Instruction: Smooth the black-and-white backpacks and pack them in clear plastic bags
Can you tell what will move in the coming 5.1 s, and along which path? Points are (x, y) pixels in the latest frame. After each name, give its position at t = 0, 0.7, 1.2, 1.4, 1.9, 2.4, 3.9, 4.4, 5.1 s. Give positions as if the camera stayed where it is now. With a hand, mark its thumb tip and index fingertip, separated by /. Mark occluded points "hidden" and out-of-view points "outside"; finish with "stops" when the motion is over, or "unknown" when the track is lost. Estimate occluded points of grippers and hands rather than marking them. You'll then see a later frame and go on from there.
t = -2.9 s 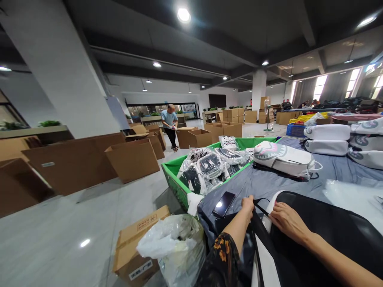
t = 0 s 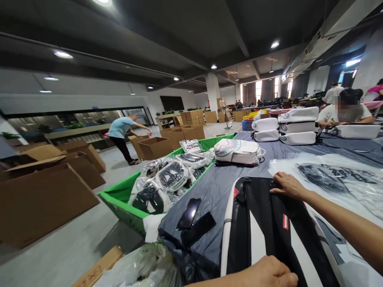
black-and-white backpack: (272, 238) (268, 245) (274, 249) (266, 240) (268, 232) (272, 234) (266, 237) (266, 231) (269, 232)
right hand: (268, 189)/(274, 184) (271, 205)/(270, 194) (266, 200)/(268, 197) (264, 195)/(266, 193) (280, 191)/(278, 186) (271, 209)/(269, 206) unknown

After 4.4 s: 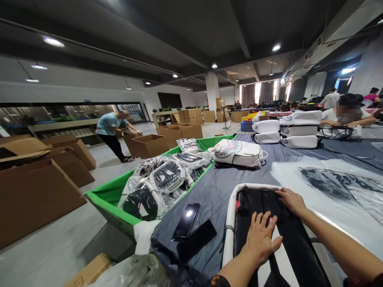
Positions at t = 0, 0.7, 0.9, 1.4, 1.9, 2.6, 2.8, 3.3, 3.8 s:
black-and-white backpack: (272, 243) (276, 245) (271, 243) (271, 246) (273, 247) (270, 233) (271, 234) (275, 251) (278, 263)
clear plastic bag: (335, 190) (335, 190) (335, 190) (335, 190) (335, 190) (333, 187) (346, 191) (379, 214) (370, 244)
left hand: (282, 238)/(278, 217) (286, 242)/(281, 220) (285, 241)/(277, 219) (284, 242)/(277, 219) (285, 240)/(277, 218) (279, 242)/(276, 219) (283, 240)/(276, 219) (305, 237)/(295, 222) (327, 255)/(312, 255)
right hand: (281, 197)/(276, 195) (284, 200)/(279, 197) (277, 198)/(276, 195) (278, 200)/(275, 196) (277, 200)/(270, 195) (310, 192)/(312, 196) (320, 183)/(321, 188) (338, 195)/(339, 203) outside

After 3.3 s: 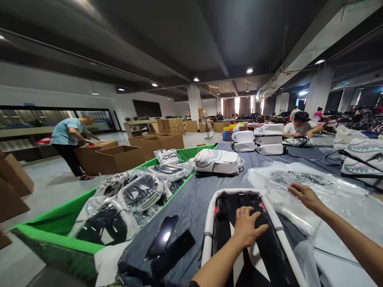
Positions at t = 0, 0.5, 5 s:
black-and-white backpack: (247, 243) (248, 250) (254, 267)
clear plastic bag: (308, 195) (302, 216) (255, 266)
left hand: (268, 225)/(262, 214) (282, 234)/(273, 237) outside
right hand: (288, 186)/(291, 193) (319, 239)/(319, 242) unknown

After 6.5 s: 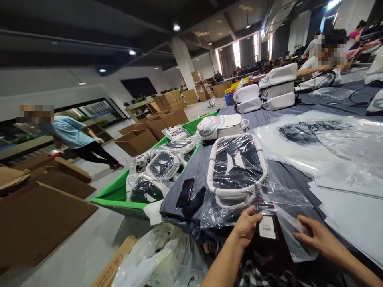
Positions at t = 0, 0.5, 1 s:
translucent white sheet: (293, 231) (291, 232) (288, 224)
left hand: (266, 216)/(263, 210) (272, 217)/(266, 215) (269, 221)/(278, 211)
right hand: (292, 233)/(302, 236) (292, 231)/(295, 239) (292, 240)/(293, 234)

